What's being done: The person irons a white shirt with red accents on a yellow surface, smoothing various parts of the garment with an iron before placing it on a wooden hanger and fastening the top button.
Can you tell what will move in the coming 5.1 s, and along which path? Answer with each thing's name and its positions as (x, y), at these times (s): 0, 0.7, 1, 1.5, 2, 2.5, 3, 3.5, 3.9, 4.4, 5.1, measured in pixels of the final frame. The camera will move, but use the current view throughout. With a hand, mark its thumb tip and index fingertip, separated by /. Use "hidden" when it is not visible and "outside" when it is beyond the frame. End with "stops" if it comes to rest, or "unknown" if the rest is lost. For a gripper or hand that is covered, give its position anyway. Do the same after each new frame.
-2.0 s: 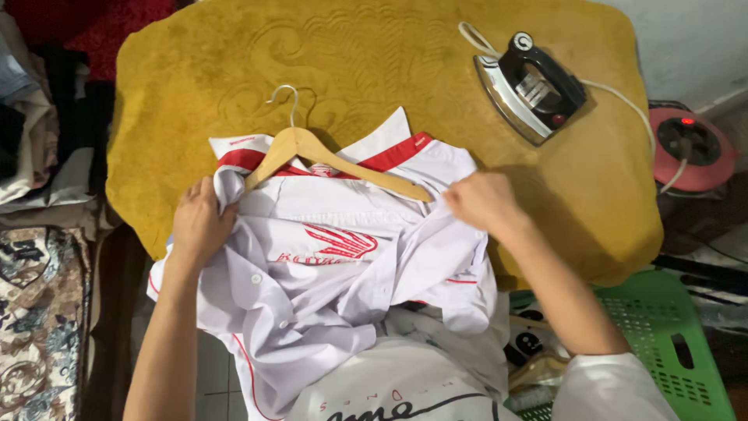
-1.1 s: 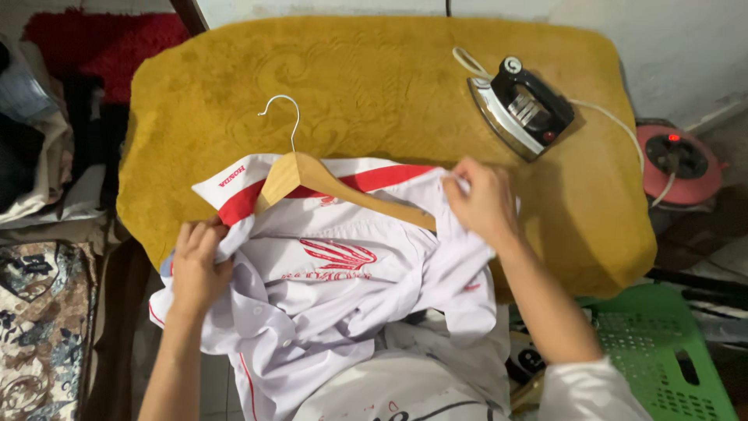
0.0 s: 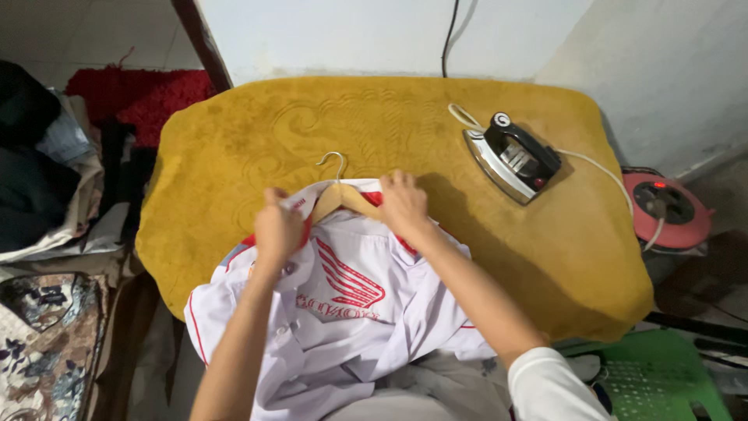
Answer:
white shirt with red accents: (339, 292) (332, 310) (342, 279) (343, 265) (343, 268) (343, 269) (354, 272) (344, 260) (346, 263) (353, 260) (353, 265)
wooden hanger: (341, 194) (330, 206) (349, 143) (363, 136) stops
black and chrome iron: (513, 159) (513, 159) (513, 159) (513, 159) (513, 159) (513, 159) (513, 159) (513, 159) (513, 159) (517, 144) (558, 147)
left hand: (294, 211)/(281, 198) (268, 232)/(252, 222) (249, 170)/(239, 169) (302, 221)/(294, 202) (314, 239)/(292, 196) (316, 225)/(300, 197) (374, 201)/(360, 168) (379, 269)/(385, 248) (305, 219)/(292, 200) (361, 244)/(364, 231) (323, 215)/(321, 200)
right hand: (380, 202)/(384, 181) (348, 217)/(361, 211) (360, 166)/(374, 143) (410, 191)/(429, 193) (374, 183)/(352, 157) (351, 171)/(351, 165) (369, 161)/(370, 164) (384, 219)/(368, 201) (424, 206)/(431, 211) (529, 126)/(546, 118) (546, 176)/(582, 165)

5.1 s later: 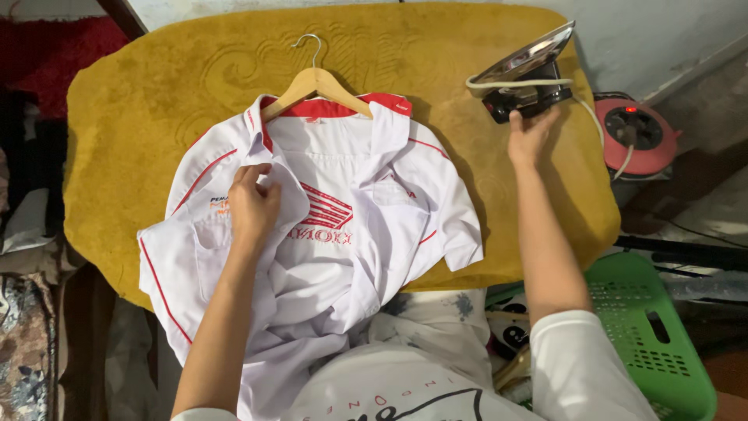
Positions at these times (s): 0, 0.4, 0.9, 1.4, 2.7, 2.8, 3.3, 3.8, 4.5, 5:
white shirt with red accents: (316, 234) (312, 239) (312, 245) (312, 249) (314, 250) (316, 248) (319, 249) (317, 248) (316, 245) (314, 241)
left hand: (274, 184)/(269, 168) (291, 178)/(277, 151) (298, 194)/(296, 188) (296, 189)/(292, 186) (305, 187)/(309, 187) (305, 187)/(310, 185) (307, 185)/(310, 186) (306, 186)/(311, 186) (307, 191)/(306, 186) (258, 152)/(256, 146)
right hand: (514, 114)/(551, 98) (386, 142)/(394, 160) (336, 179)/(324, 172) (307, 191)/(322, 182) (319, 192)/(316, 192) (316, 193)/(316, 193) (308, 194)/(316, 190) (323, 183)/(320, 187) (316, 192)/(318, 191) (343, 157)/(340, 158)

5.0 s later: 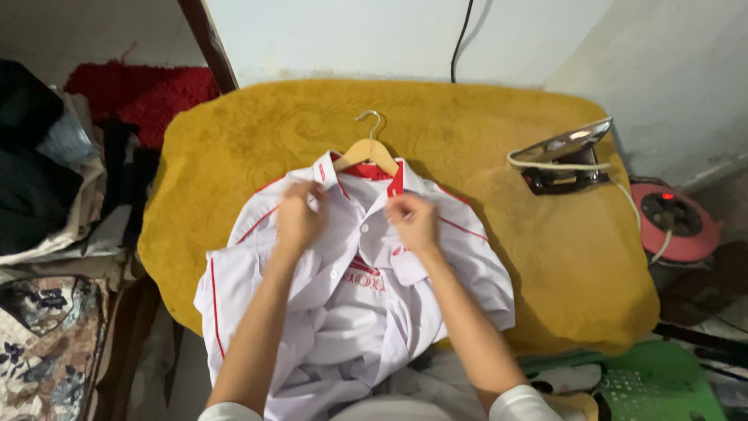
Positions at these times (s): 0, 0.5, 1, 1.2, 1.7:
white shirt with red accents: (356, 281) (343, 251) (333, 209) (341, 228) outside
wooden hanger: (369, 151) (341, 79) outside (286, 7) outside
left hand: (321, 193)/(320, 188) (238, 159)/(224, 135) (175, 76)/(118, 16) (177, 151)/(74, 82) outside
right hand: (392, 206)/(390, 207) (403, 141)/(413, 111) (460, 36)/outside (399, 63)/(410, 28) (133, 207)/(106, 172)

